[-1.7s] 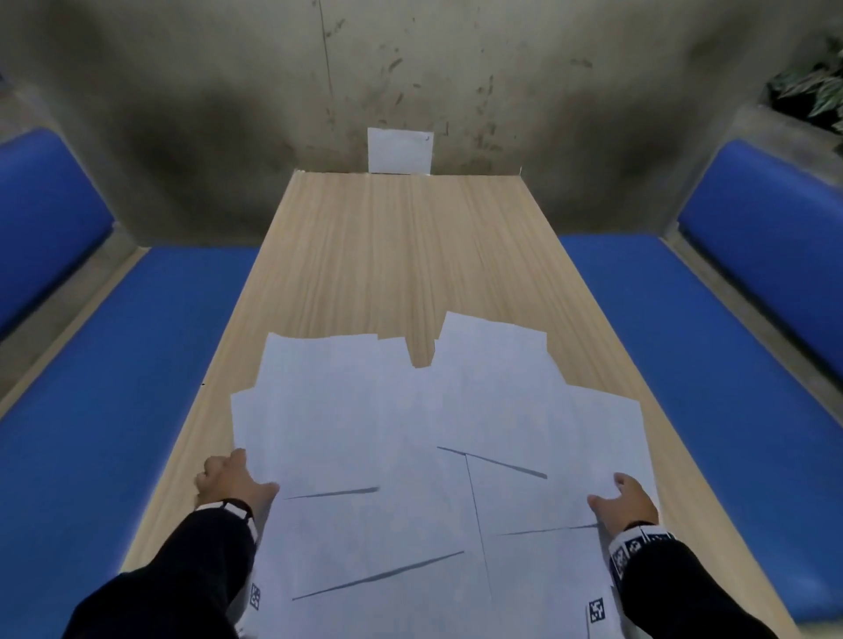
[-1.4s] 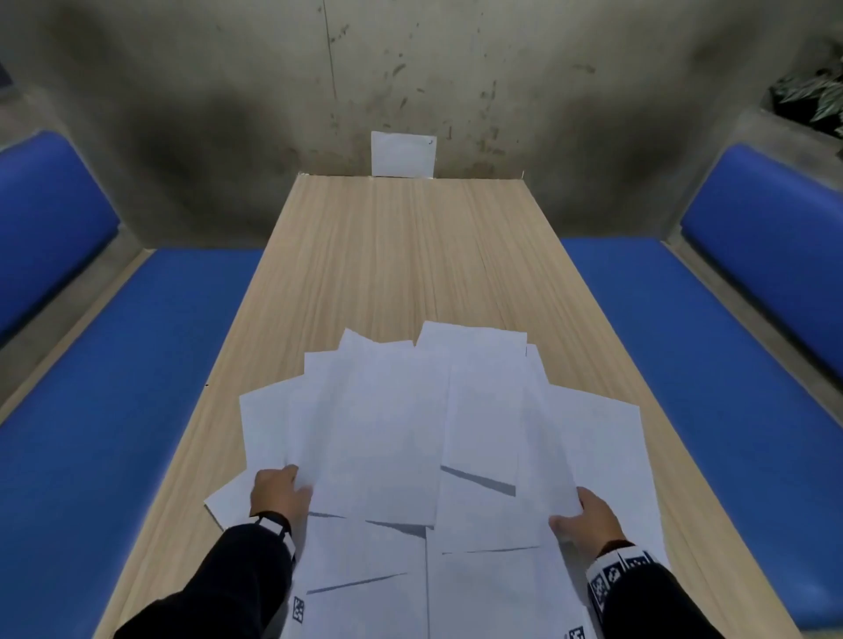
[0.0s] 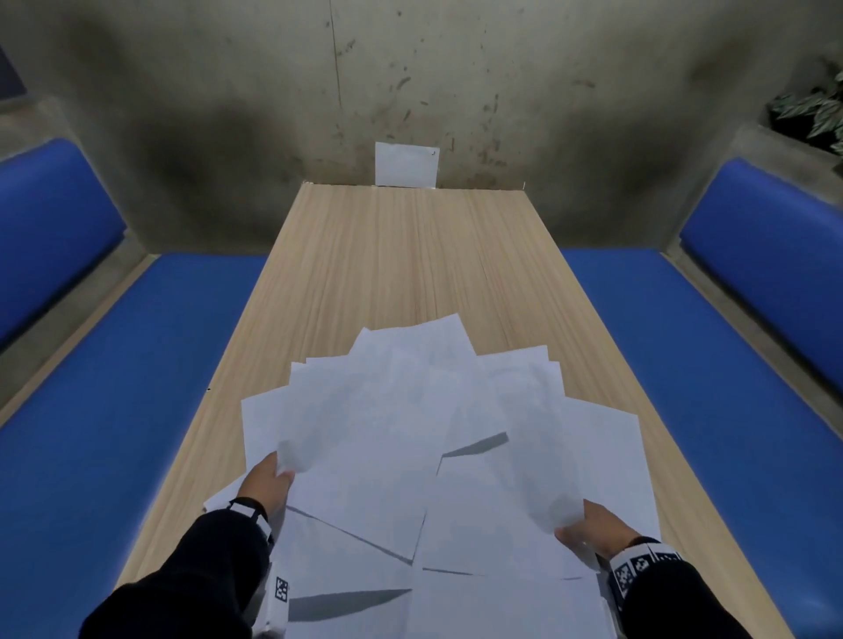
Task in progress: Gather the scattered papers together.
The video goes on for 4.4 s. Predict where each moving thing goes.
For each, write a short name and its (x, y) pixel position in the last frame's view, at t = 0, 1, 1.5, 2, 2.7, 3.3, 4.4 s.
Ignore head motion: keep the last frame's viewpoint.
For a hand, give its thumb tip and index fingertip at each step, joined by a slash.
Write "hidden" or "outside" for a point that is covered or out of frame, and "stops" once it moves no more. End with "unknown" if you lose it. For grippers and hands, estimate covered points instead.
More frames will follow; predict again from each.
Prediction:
white paper sheets: (432, 485) (452, 467) (456, 465) (456, 463) (456, 464) (439, 502) (433, 502)
left hand: (287, 471)/(285, 456) (400, 430)/(360, 421) (408, 426)/(380, 413) (414, 442)/(380, 415) (384, 424)/(379, 415) (348, 456)/(348, 426) (301, 458)/(295, 461)
right hand: (565, 533)/(558, 519) (553, 541)/(542, 519) (549, 543)/(547, 516) (540, 521)/(551, 508) (561, 533)/(550, 516) (530, 550)/(524, 539) (531, 551)/(543, 539)

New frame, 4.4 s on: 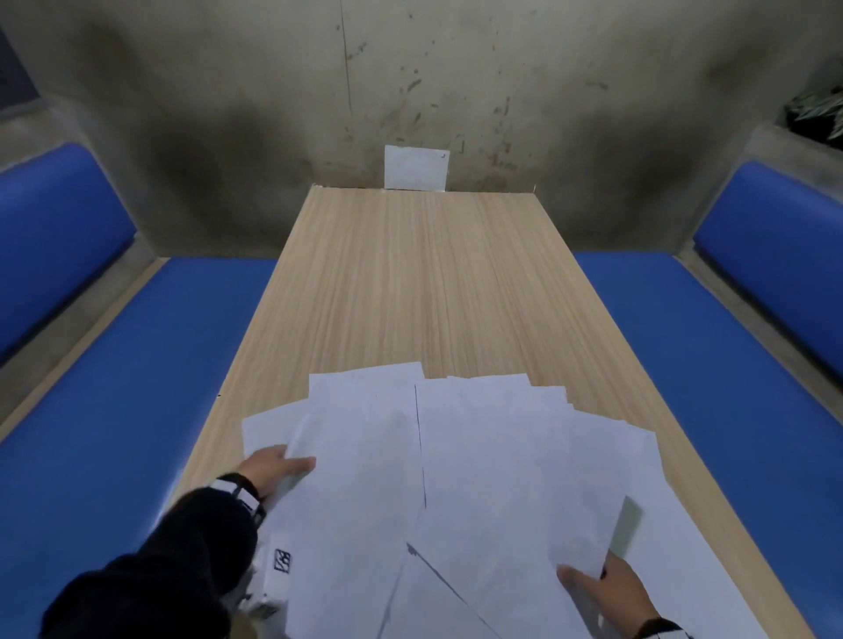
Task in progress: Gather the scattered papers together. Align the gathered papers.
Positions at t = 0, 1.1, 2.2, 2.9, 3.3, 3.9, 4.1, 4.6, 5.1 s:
white paper sheets: (448, 514) (467, 512) (486, 389) (442, 421) (431, 465) (420, 524) (409, 524) (463, 465) (392, 518)
left hand: (313, 468)/(306, 470) (402, 527)/(401, 518) (408, 480)/(399, 447) (387, 430)/(378, 404) (390, 487)/(379, 459) (311, 539)/(311, 532) (321, 536)/(319, 532) (326, 536)/(312, 521) (325, 514)/(304, 511)
right hand: (551, 568)/(562, 554) (606, 556)/(593, 555) (525, 477)/(521, 449) (506, 423)/(508, 407) (488, 452)/(493, 425) (538, 536)/(561, 545) (518, 537)/(523, 530) (582, 394)/(582, 391) (461, 522)/(477, 510)

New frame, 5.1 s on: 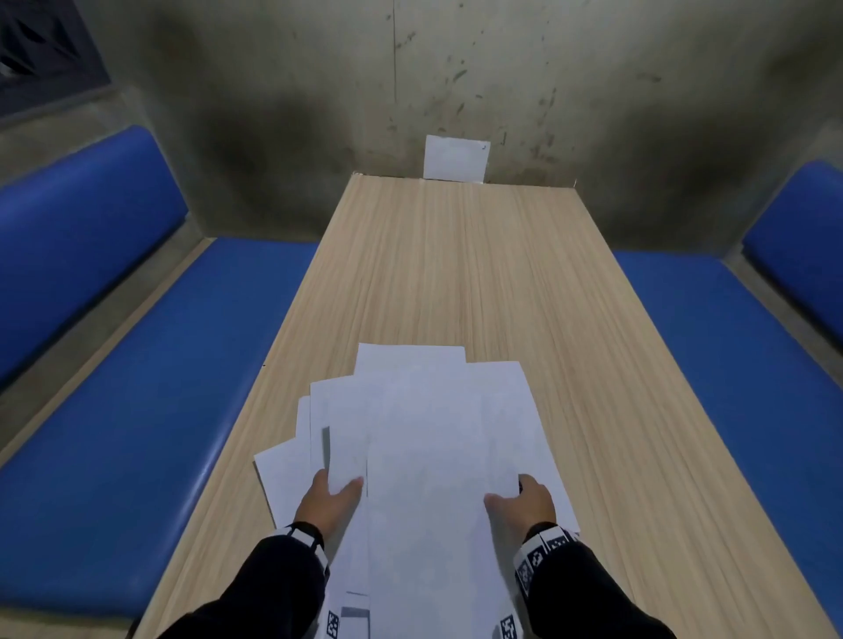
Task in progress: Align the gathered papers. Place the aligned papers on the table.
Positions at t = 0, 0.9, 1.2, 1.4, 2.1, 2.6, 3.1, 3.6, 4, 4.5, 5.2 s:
white paper sheets: (421, 490) (421, 484) (425, 483) (429, 478) (437, 448) (468, 306) (452, 442) (457, 414) (454, 417) (457, 386) (456, 448)
left hand: (360, 480)/(339, 476) (326, 474)/(323, 478) (349, 468)/(308, 464) (373, 481)/(351, 468) (396, 478)/(390, 464) (382, 426)/(377, 386) (402, 441)/(403, 395) (452, 368)/(454, 304) (358, 359)/(362, 346) (366, 418)/(346, 390) (372, 445)/(325, 409)
right hand: (488, 500)/(503, 492) (471, 503)/(475, 500) (494, 484)/(546, 473) (495, 500)/(496, 495) (483, 473)/(483, 454) (516, 406)/(523, 378) (505, 436)/(507, 396) (503, 393)/(512, 398) (568, 426)/(597, 372) (530, 432)/(542, 420) (552, 457)/(550, 435)

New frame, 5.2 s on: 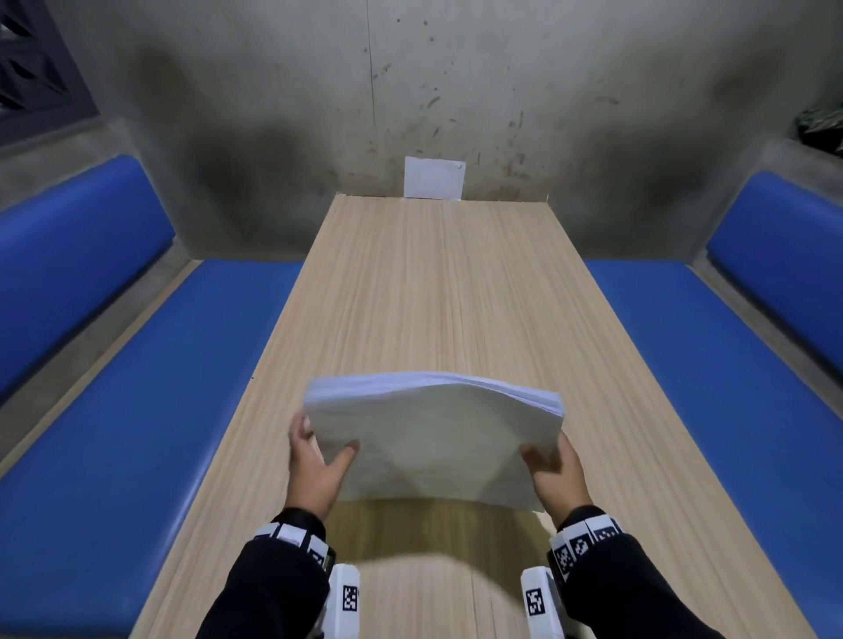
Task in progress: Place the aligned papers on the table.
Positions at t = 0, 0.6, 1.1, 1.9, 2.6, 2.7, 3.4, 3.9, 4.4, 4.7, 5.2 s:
white paper sheets: (435, 441) (448, 402) (442, 419) (439, 422) (437, 419) (436, 424) (425, 423) (424, 386) (428, 424) (437, 418) (446, 393)
left hand: (356, 442)/(311, 411) (390, 380)/(387, 364) (391, 428)/(379, 397) (378, 412)/(371, 394) (369, 414)/(366, 399) (370, 415)/(370, 396) (332, 368)/(336, 358) (332, 400)/(324, 386) (342, 445)/(321, 433) (387, 401)/(343, 326) (372, 372)/(376, 358)
right hand: (524, 445)/(520, 425) (515, 399)/(548, 351) (491, 431)/(497, 403) (501, 427)/(501, 396) (501, 425)/(495, 403) (505, 418)/(498, 399) (521, 430)/(543, 385) (499, 424)/(508, 402) (499, 450)/(504, 429) (511, 399)/(489, 397) (498, 385)/(505, 353)

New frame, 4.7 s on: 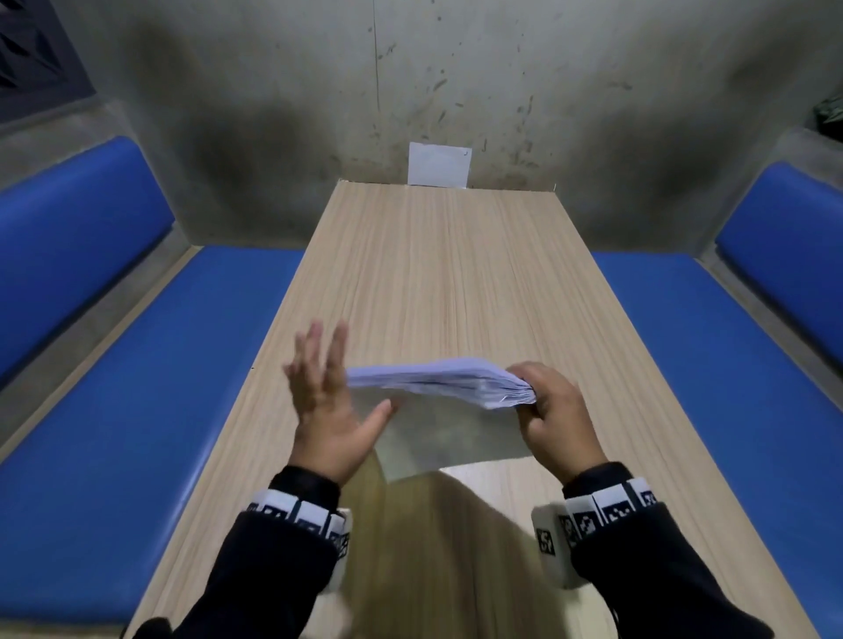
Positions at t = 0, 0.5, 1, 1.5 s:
white paper sheets: (441, 415) (451, 391) (444, 407) (441, 455)
left hand: (390, 397)/(346, 319) (375, 367)/(379, 353) (392, 416)/(382, 385) (376, 451)/(369, 426)
right hand: (518, 397)/(496, 395) (506, 383)/(513, 349) (488, 417)/(495, 396) (502, 466)/(496, 446)

